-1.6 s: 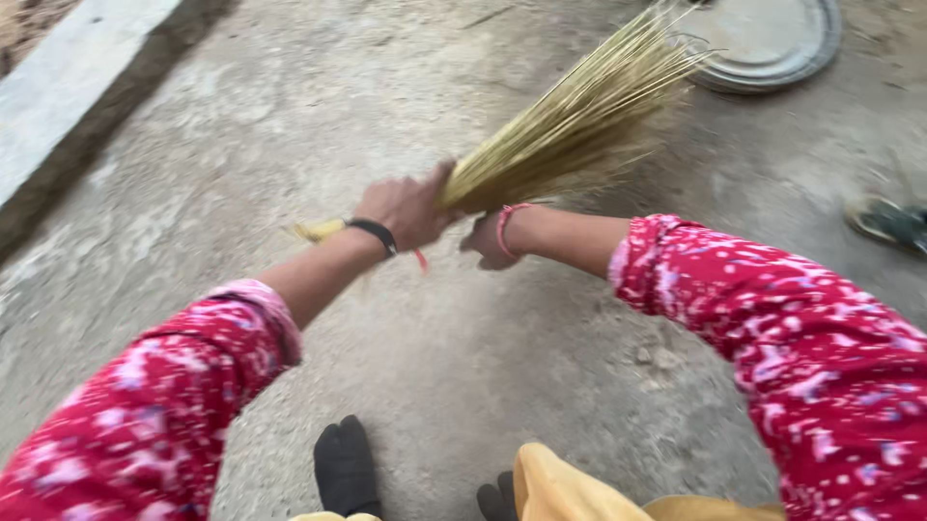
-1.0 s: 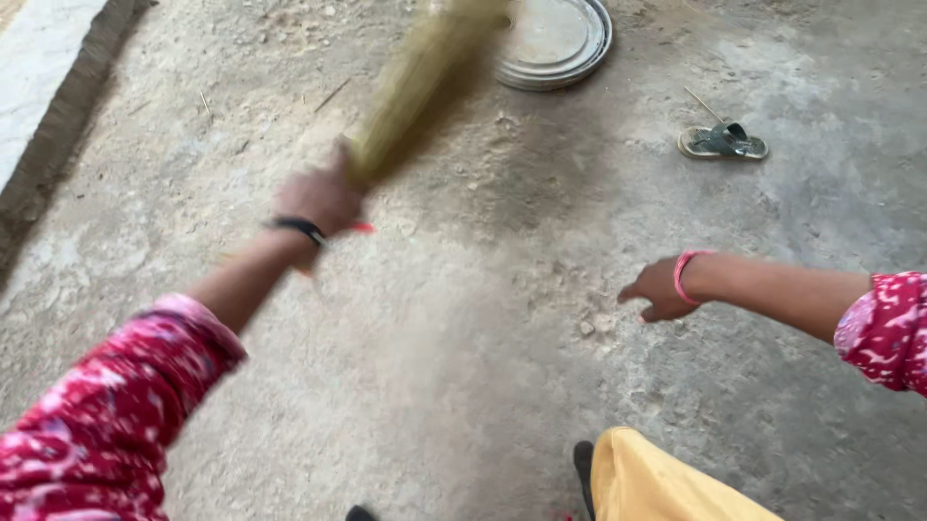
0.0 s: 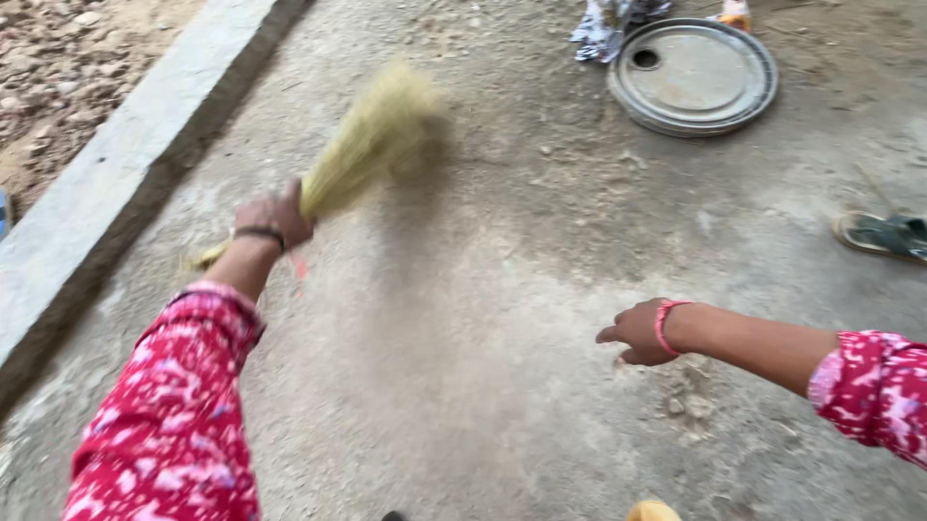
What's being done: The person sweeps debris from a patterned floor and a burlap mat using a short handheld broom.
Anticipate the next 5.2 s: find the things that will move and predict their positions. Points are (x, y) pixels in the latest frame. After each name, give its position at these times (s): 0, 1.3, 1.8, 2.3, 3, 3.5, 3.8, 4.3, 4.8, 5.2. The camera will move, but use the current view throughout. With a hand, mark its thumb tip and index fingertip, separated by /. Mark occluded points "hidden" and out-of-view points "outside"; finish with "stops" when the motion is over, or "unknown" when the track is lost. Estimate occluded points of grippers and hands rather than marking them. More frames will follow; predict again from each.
straw hand broom: (352, 156) (420, 89) (411, 107) (704, 61) outside outside (690, 128) (630, 24) (599, 159) (578, 54)
dark green sandal: (884, 234) (884, 234) (884, 234) (884, 234) (884, 234) (884, 234) (646, 127) (544, 46) (544, 46) outside
left hand: (318, 217)/(298, 180) (397, 130)/(391, 95) (385, 160)/(369, 122) (657, 57)/(653, 62) (730, 111)/(733, 104) (775, 140)/(787, 140) (615, 96)/(631, 93) (612, 65)/(616, 72) (544, 85)/(540, 90) (477, 63)/(478, 72)
right hand: (623, 363)/(599, 340) (624, 344)/(597, 322) (620, 327)/(596, 307) (596, 166)/(600, 145) outside (801, 279)/(828, 289) (640, 194)/(662, 194) (576, 118)/(605, 103) (525, 192)/(569, 186) (519, 150)/(564, 131)

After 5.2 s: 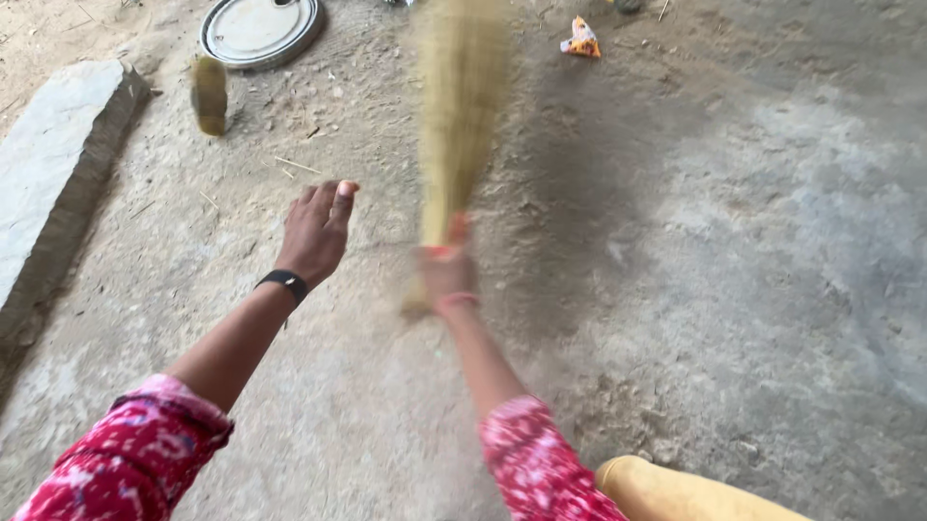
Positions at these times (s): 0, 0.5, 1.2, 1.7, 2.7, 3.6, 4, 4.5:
straw hand broom: (453, 137) (397, 145) (237, 152) (191, 203) (531, 134) (436, 164) (593, 144) (514, 36)
dark green sandal: (210, 95) (164, 122) stops
left hand: (349, 188)/(354, 187) (384, 192)/(322, 154) (243, 202)/(205, 199) (163, 265)/(123, 263) (436, 175)/(432, 160) (372, 213)/(371, 196) (492, 213)/(486, 201) (498, 100)/(476, 101)
right hand: (422, 245)/(463, 212) (385, 268)/(383, 247) (420, 279)/(432, 269) (379, 304)/(386, 288) (618, 289)/(605, 262) (605, 311)/(579, 291) (563, 315)/(542, 298) (551, 255)/(534, 260)

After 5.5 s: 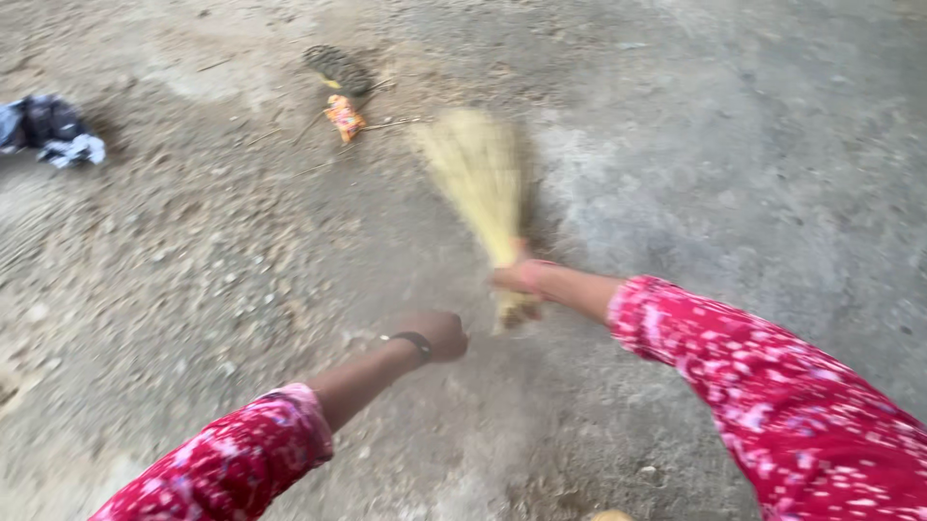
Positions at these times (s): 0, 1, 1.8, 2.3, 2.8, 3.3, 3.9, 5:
straw hand broom: (488, 205) (341, 149) (276, 99) (289, 119) (454, 130) (476, 91) (297, 146) outside
orange snack wrapper: (343, 117) (343, 117) (343, 117) (110, 155) outside stops
left hand: (460, 337)/(450, 341) (431, 377)/(410, 394) (370, 391)/(362, 403) (365, 391)/(359, 402) (369, 384)/(357, 408) (334, 317)/(336, 317) (329, 272)/(320, 274) (3, 410)/outside
right hand: (489, 293)/(490, 284) (422, 211)/(428, 211) (362, 181)/(357, 126) (410, 171)/(404, 132) (453, 227)/(455, 197) (461, 165)/(469, 128) (318, 269)/(310, 257) (353, 354)/(354, 352)

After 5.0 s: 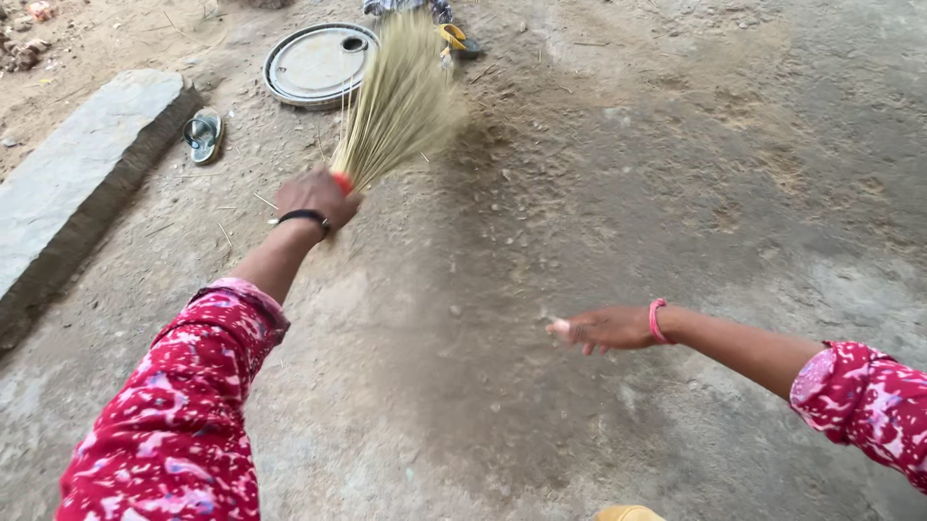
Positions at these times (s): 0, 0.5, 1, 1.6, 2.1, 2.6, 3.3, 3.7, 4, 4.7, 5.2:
straw hand broom: (380, 133) (485, 193) (588, 256) (701, 141) (582, 204) (606, 239) (790, 234) (838, 187) (633, 188) outside outside
left hand: (360, 193)/(337, 188) (415, 232)/(407, 219) (490, 234)/(470, 232) (577, 202)/(590, 240) (536, 205)/(551, 253) (541, 221)/(553, 272) (565, 235)/(577, 283) (610, 249)/(618, 297) (628, 236)/(629, 283) (814, 189)/(783, 229) (881, 203)/(851, 251)
right hand: (560, 329)/(549, 327) (555, 357)/(545, 350) (570, 348)/(560, 341) (619, 199)/(606, 199) (641, 302)/(642, 268) (592, 302)/(590, 302) (732, 300)/(735, 285) (794, 232)/(810, 232) (661, 250)/(655, 247) (907, 237)/outside outside

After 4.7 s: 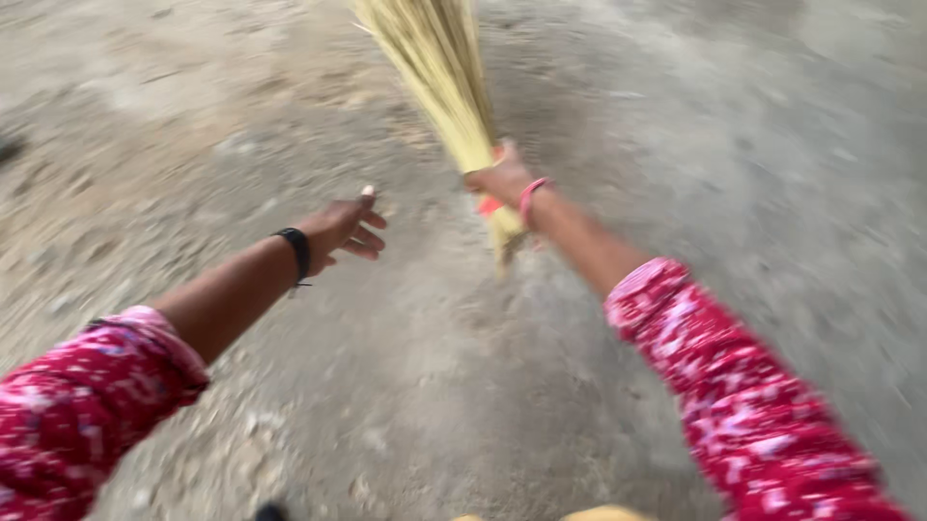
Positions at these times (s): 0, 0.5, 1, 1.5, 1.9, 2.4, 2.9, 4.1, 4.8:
straw hand broom: (456, 109) (726, 239) (350, 47) (409, 142) (377, 183) (386, 126) (458, 91) (391, 118) (283, 145)
left hand: (369, 186)/(385, 222) (424, 170)/(441, 213) (359, 239)/(371, 270) (299, 243)/(314, 264) (274, 236)/(297, 258) (257, 232)/(290, 256) (252, 233)/(288, 259) (214, 249)/(256, 274) (196, 220)/(244, 240)
right hand: (467, 180)/(489, 150) (687, 269)/(678, 263) (445, 126)/(451, 79) (456, 200)/(472, 194) (423, 221)/(444, 223) (436, 176)/(454, 137) (508, 105)/(491, 77) (423, 157)/(429, 131) (360, 176)/(343, 141)

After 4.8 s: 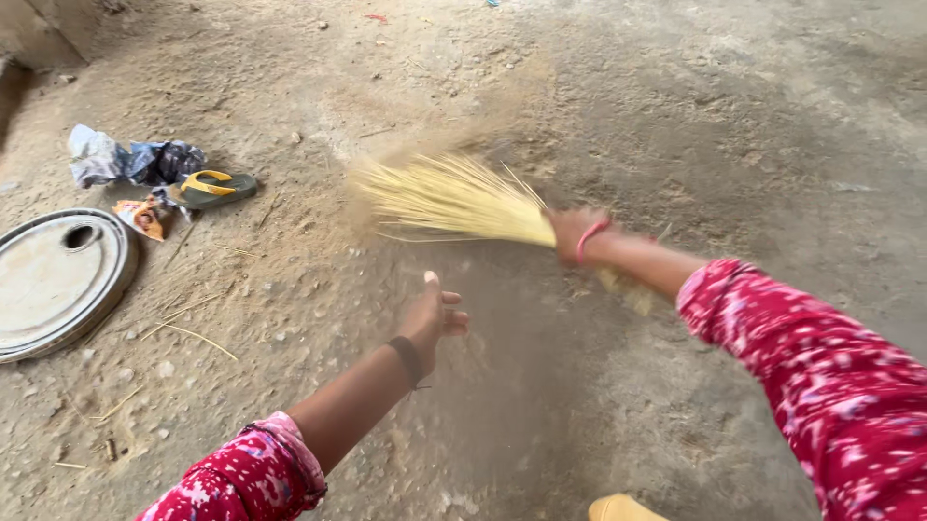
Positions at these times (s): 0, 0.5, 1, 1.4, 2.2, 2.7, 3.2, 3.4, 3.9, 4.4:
straw hand broom: (500, 211) (516, 223) (474, 222) (411, 258) (335, 244) (279, 194) (279, 241) (317, 226) (202, 245) (224, 278)
left hand: (431, 280)/(462, 304) (409, 287)/(439, 309) (480, 294)/(436, 264) (357, 282)/(383, 253) (278, 338)/(282, 288) (269, 258)/(251, 205) (269, 285)/(256, 252) (292, 299)/(275, 235) (168, 294)/(170, 236) (187, 322)/(200, 274)
right hand: (572, 252)/(557, 215) (553, 276)/(557, 254) (497, 315)/(490, 312) (607, 393)/(584, 360) (544, 349)/(516, 317) (556, 350)/(528, 320) (547, 344)/(514, 315) (564, 337)/(534, 309) (556, 344)/(525, 316) (530, 353)/(496, 325)

